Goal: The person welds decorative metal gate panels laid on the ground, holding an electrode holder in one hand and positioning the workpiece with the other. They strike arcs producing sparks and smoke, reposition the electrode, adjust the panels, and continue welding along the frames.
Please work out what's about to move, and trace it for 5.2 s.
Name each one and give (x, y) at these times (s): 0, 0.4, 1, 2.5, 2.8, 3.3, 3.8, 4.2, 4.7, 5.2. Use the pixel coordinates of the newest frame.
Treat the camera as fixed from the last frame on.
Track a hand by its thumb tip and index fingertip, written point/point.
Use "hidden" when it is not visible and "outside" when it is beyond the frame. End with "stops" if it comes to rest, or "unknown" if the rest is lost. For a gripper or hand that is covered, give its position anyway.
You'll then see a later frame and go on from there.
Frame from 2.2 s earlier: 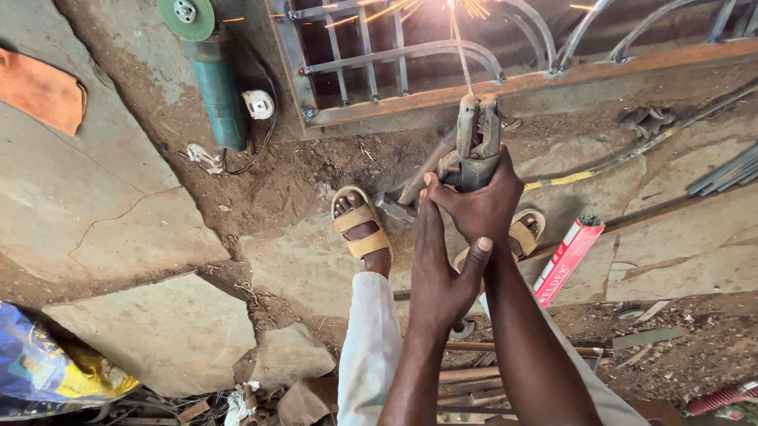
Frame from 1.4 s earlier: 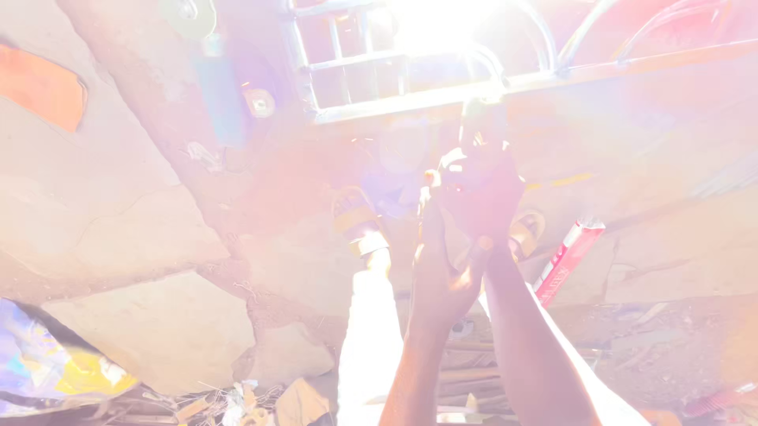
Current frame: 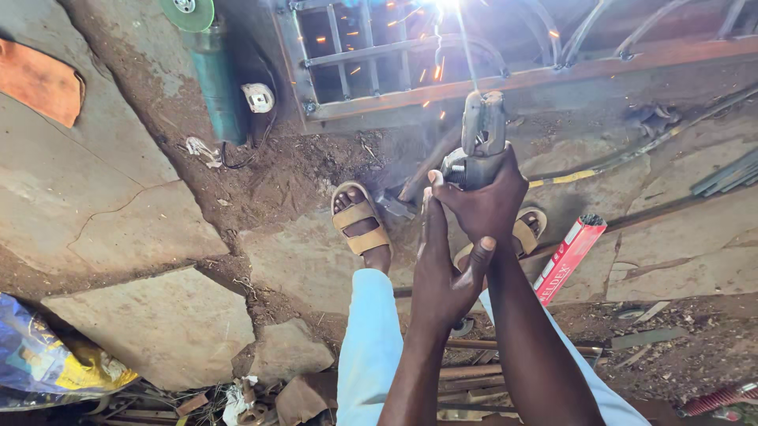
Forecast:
welding electrode holder with rod: (483, 138) (486, 136) (482, 133) (472, 132) (470, 132) (471, 131) (471, 128) (458, 134) (449, 132) (453, 130)
left hand: (492, 242)/(431, 191) (496, 240)/(432, 189) (493, 238)/(430, 189) (489, 234)/(424, 182) (487, 234)/(424, 188) (489, 229)/(424, 178) (488, 228)/(424, 181) (481, 227)/(414, 181) (477, 223)/(409, 184) (479, 221)/(413, 174)
right hand: (435, 176)/(472, 151) (435, 171)/(473, 152) (432, 170)/(469, 150) (426, 169)/(460, 148) (425, 168)/(459, 148) (425, 167)/(460, 145) (426, 168)/(463, 146) (416, 173)/(451, 147) (409, 172)/(443, 146) (415, 168)/(446, 145)

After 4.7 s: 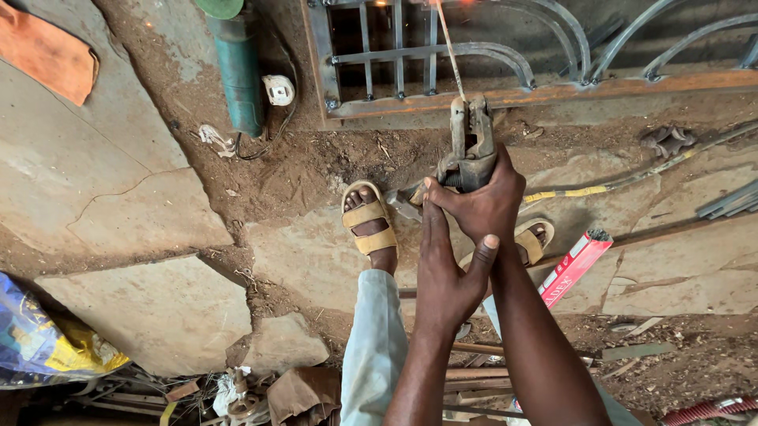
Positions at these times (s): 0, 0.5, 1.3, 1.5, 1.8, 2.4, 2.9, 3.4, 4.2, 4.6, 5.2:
welding electrode holder with rod: (473, 142) (476, 140) (474, 138) (473, 137) (475, 135) (478, 132) (480, 128) (482, 127) (497, 139) (518, 76) (465, 18)
left hand: (496, 237)/(428, 192) (501, 235)/(435, 182) (498, 235)/(429, 185) (497, 232)/(428, 182) (500, 231)/(432, 179) (505, 231)/(431, 177) (500, 234)/(433, 187) (503, 231)/(434, 188) (501, 229)/(439, 178) (511, 223)/(446, 174) (504, 217)/(445, 173)
right hand: (429, 179)/(465, 155) (434, 176)/(468, 155) (432, 177)/(467, 151) (431, 176)/(466, 149) (432, 171)/(465, 152) (434, 171)/(470, 147) (433, 168)/(469, 144) (435, 167)/(472, 144) (445, 164)/(481, 134) (456, 118)/(507, 83) (424, 64)/(465, 36)

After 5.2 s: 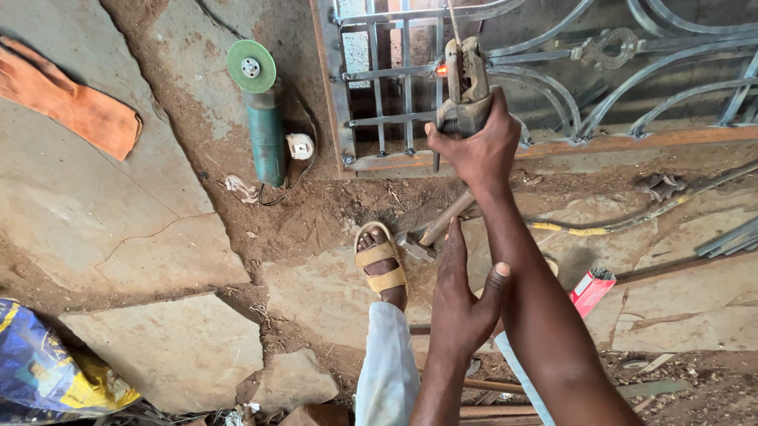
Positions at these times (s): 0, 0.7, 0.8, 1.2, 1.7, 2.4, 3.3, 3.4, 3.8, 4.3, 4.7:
welding electrode holder with rod: (467, 88) (471, 84) (471, 85) (462, 94) (447, 87) (448, 88) (432, 98) (422, 98) (420, 85) stops
right hand: (431, 125)/(467, 101) (432, 121)/(470, 100) (431, 122)/(470, 102) (423, 126)/(468, 99) (417, 127)/(450, 92) (419, 128)/(456, 97) (406, 130)/(443, 98) (405, 135)/(438, 97) (401, 124)/(434, 86) stops

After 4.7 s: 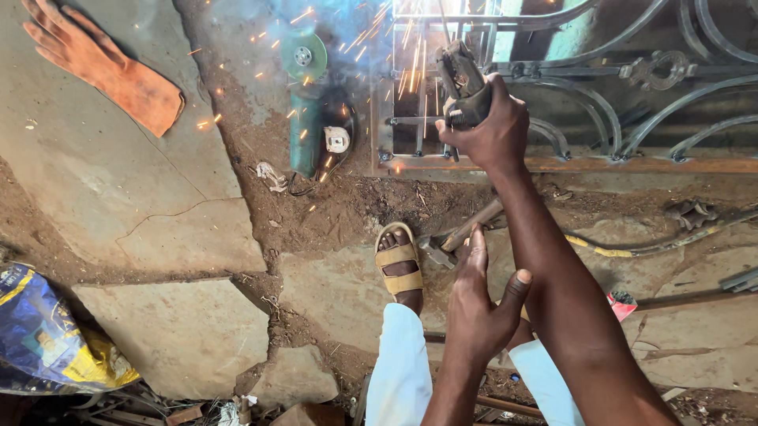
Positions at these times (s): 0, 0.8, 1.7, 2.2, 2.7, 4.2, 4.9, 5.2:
welding electrode holder with rod: (464, 86) (604, 183) (616, 275) (701, 227) (584, 199) (600, 186) (590, 183) (605, 191)
left hand: (528, 275)/(472, 230) (518, 272)/(500, 262) (555, 291)/(567, 261) (656, 283)/(632, 246) (599, 265)/(549, 226) (603, 263)/(563, 216) (599, 262)/(555, 221) (608, 266)/(563, 219)
right hand: (438, 124)/(477, 95) (560, 225)/(606, 167) (570, 300)/(590, 264) (640, 262)/(680, 224) (544, 218)/(585, 210) (555, 205)/(590, 193) (565, 196)/(577, 189) (560, 208)/(594, 194)

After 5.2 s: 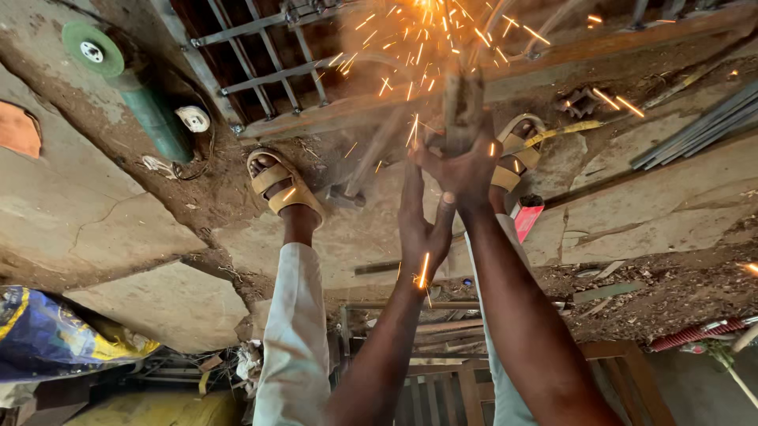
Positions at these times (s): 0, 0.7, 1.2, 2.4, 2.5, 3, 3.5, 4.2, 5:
welding electrode holder with rod: (462, 111) (519, 83) (520, 83) (529, 74) (525, 75) (542, 86) (429, 18) outside outside
left hand: (452, 194)/(415, 155) (504, 176)/(463, 130) (503, 177)/(462, 131) (501, 177)/(474, 135) (505, 175)/(477, 133) (506, 196)/(470, 140) (409, 215)/(378, 176) (392, 206)/(364, 170) (398, 205)/(371, 170)
right hand: (420, 140)/(456, 115) (467, 113)/(506, 93) (466, 113)/(503, 99) (500, 103)/(516, 84) (472, 109)/(516, 88) (481, 119)/(526, 87) (388, 63)/(432, 23) (390, 36)/outside (394, 36)/(430, 4)

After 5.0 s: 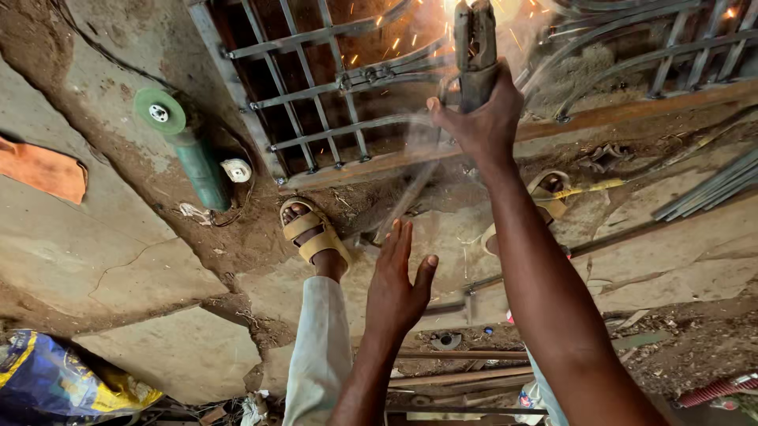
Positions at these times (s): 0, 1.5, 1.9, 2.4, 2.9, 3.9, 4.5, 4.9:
welding electrode holder with rod: (476, 57) (529, 44) (526, 39) (530, 39) (527, 36) (538, 34) stops
right hand: (434, 100)/(468, 73) (471, 81)/(511, 45) (468, 78)/(509, 54) (475, 79)/(509, 57) (473, 69)/(518, 32) (482, 67)/(520, 41) (483, 61)/(520, 35) (483, 64)/(518, 47)

